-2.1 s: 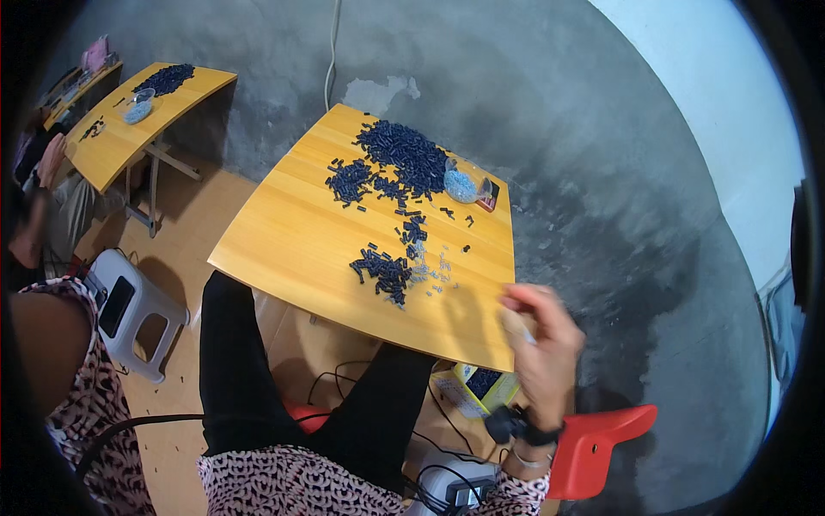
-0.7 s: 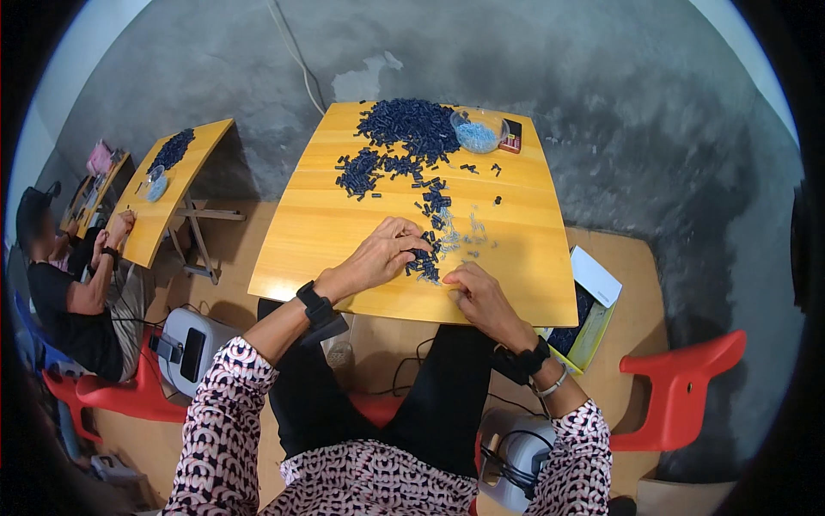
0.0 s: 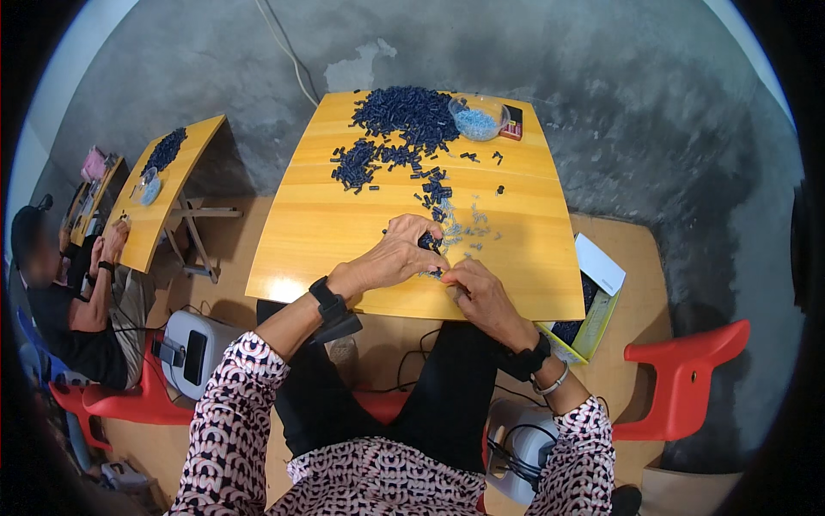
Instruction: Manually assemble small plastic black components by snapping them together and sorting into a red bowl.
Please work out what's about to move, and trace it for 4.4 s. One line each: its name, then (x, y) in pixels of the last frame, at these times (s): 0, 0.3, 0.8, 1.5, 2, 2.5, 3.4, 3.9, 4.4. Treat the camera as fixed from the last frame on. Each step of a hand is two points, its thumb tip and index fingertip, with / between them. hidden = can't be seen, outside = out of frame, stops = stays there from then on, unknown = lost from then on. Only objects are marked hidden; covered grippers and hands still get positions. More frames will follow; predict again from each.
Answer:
left hand: (433, 271)/(441, 271) (430, 273)/(436, 271) (426, 262)/(426, 259) (389, 243)/(389, 215) (423, 274)/(417, 217) (418, 256)/(417, 214) (339, 192)/(319, 152) (355, 183)/(335, 145) (344, 187)/(322, 154)
right hand: (458, 287)/(451, 279) (454, 288)/(449, 281) (452, 288)/(443, 278) (438, 283)/(428, 278) (455, 270)/(447, 263) (467, 276)/(456, 266) (453, 165)/(447, 164) (453, 163)/(441, 155) (455, 146)/(446, 139)

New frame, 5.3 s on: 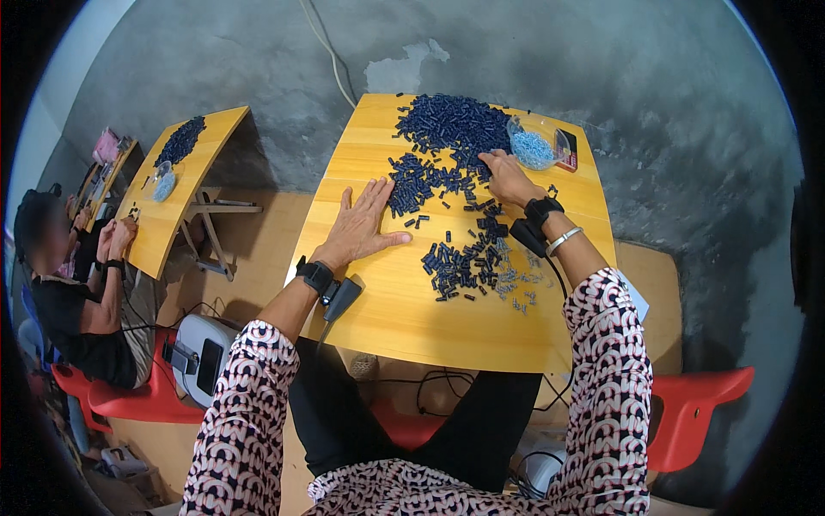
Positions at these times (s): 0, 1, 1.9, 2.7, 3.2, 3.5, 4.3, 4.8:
bunch of small dark blue plastic parts: (412, 183) (416, 195) (406, 199) (403, 214) (425, 215) (433, 216) (442, 222) (446, 229)
left hand: (409, 242)/(386, 182) (407, 243)/(384, 184) (405, 239)/(370, 177) (401, 242)/(374, 178) (388, 188)/(361, 160) (400, 195)/(389, 167) (426, 242)/(413, 190) (426, 286)/(411, 207)
right hand: (498, 178)/(482, 154) (456, 205)/(436, 189) (417, 169)/(394, 153) (423, 199)/(396, 190) (476, 185)/(455, 168) (481, 193)/(460, 175) (473, 199)/(448, 180) (477, 202)/(452, 187)

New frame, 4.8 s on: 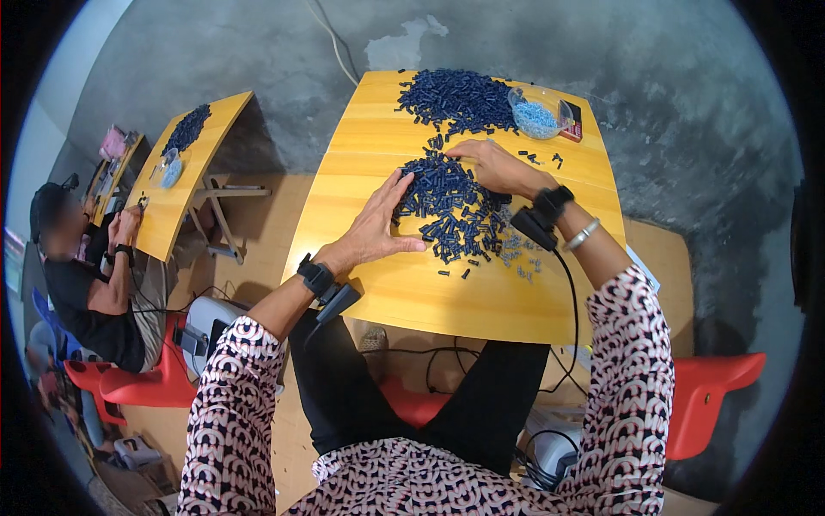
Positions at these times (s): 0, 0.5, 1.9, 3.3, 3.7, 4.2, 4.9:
bunch of small dark blue plastic parts: (445, 196) (446, 205) (449, 210) (442, 208) (442, 202) (435, 211) (435, 215)
left hand: (426, 253)/(409, 175) (432, 305)/(415, 215) (422, 263)/(394, 183) (415, 255)/(383, 182) (415, 244)/(379, 175) (413, 249)/(381, 179) (414, 251)/(380, 184)
right hand: (477, 170)/(451, 155) (486, 302)/(470, 293) (504, 178)/(489, 169) (491, 178)/(478, 170) (461, 151)/(436, 133) (460, 173)/(436, 166) (446, 177)/(418, 165)

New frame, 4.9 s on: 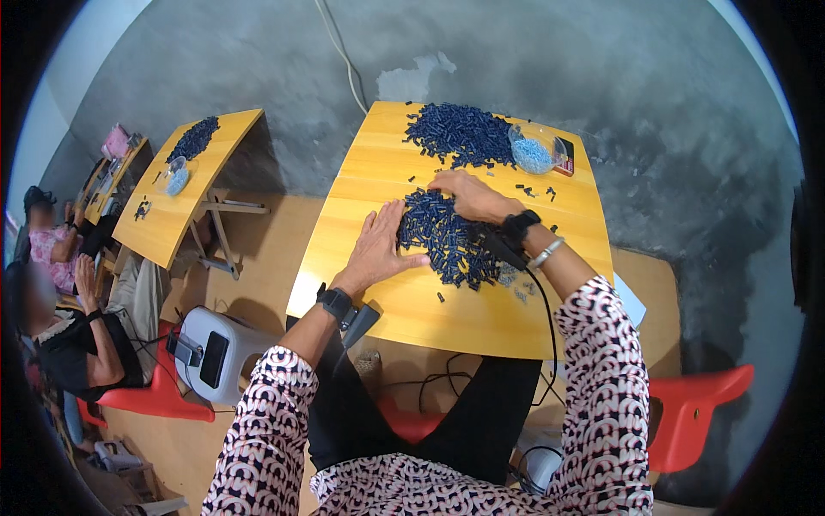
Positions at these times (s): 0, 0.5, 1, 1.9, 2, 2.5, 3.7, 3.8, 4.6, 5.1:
small dark blue plastic part: hidden hidden hidden hidden hidden (497, 211) (471, 300) (476, 329) (408, 347) (450, 345)
left hand: (428, 265)/(398, 201) (446, 298)/(424, 224) (437, 277)/(410, 225) (394, 251)/(393, 229) (395, 250)/(395, 227) (394, 256)/(396, 232) (425, 312)/(434, 293) (440, 327)/(454, 311) (397, 351)/(408, 338) (445, 350)/(451, 335)
right hand: (457, 199)/(432, 187) (512, 293)/(490, 289) (542, 241)/(534, 235) (511, 212)/(504, 206) (511, 210)/(503, 205) (510, 213)/(503, 208) (476, 307)/(475, 298) (479, 335)/(480, 326) (424, 355)/(421, 339) (458, 354)/(462, 344)

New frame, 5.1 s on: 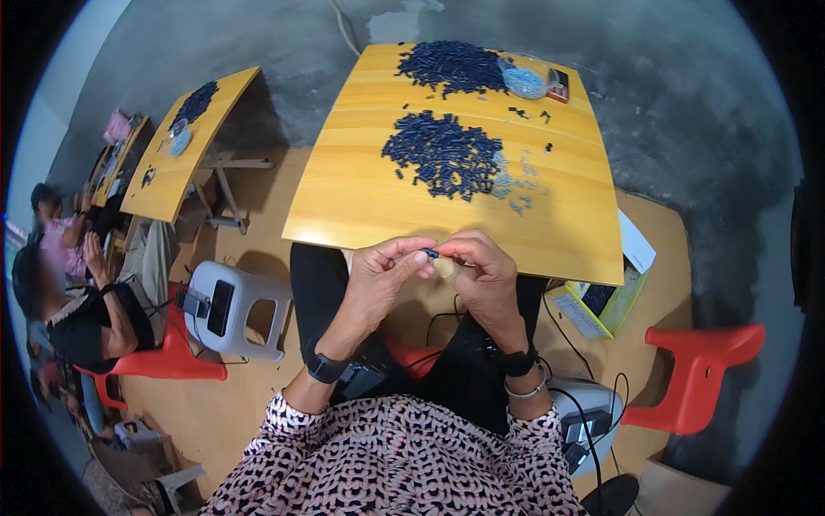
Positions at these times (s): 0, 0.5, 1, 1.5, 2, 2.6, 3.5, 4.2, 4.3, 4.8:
small dark blue plastic part: (431, 253) (456, 234) (451, 228) (457, 232) (455, 234) (458, 235) (510, 244) (453, 234) (450, 236) (424, 243)
tiny grey insert: hidden hidden hidden hidden hidden hidden (555, 190) (487, 226) (472, 238) (434, 243)
left hand: (425, 259)/(432, 243) (450, 234)/(458, 230) (444, 226)/(452, 224) (450, 231)/(457, 227) (448, 234)/(457, 232) (451, 233)/(459, 231) (503, 240)/(512, 239) (443, 233)/(454, 230) (440, 236)/(451, 230) (412, 245)/(423, 235)
right hand: (441, 263)/(443, 250) (465, 245)/(469, 236) (564, 174)/(565, 176) (541, 179)/(542, 181) (536, 176)/(537, 178) (554, 177)/(547, 177) (560, 191)/(559, 191) (498, 225)/(498, 217) (484, 241)/(485, 229) (453, 249)/(444, 232)

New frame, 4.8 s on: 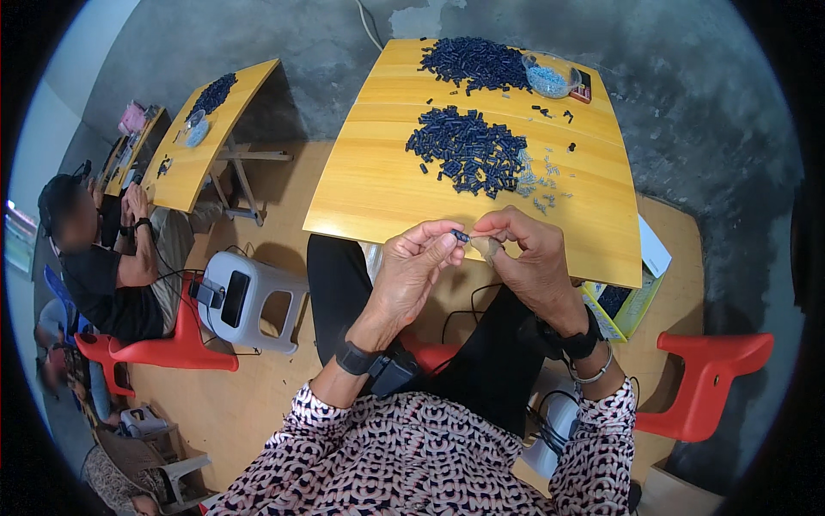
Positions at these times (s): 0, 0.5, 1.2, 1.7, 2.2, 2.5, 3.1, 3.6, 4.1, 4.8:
small dark blue plastic part: (460, 236) (456, 232) (448, 236) (439, 225) (425, 225) (434, 235) (441, 238) (434, 256) (424, 238) (420, 234)
left hand: (449, 237)/(459, 227) (446, 235)/(456, 224) (433, 236)/(449, 226) (427, 228)/(441, 221) (410, 228)/(426, 217) (420, 238)/(431, 226) (430, 242)/(442, 234) (426, 254)/(439, 254) (413, 236)/(425, 237) (410, 234)/(420, 234)
right hand: (490, 243)/(482, 226) (486, 243)/(475, 222) (463, 238)/(456, 230) (452, 224)/(445, 221) (438, 227)/(430, 224) (451, 234)/(439, 228) (463, 246)/(456, 234) (451, 262)/(448, 250) (449, 176)/(444, 173) (444, 174)/(445, 175)

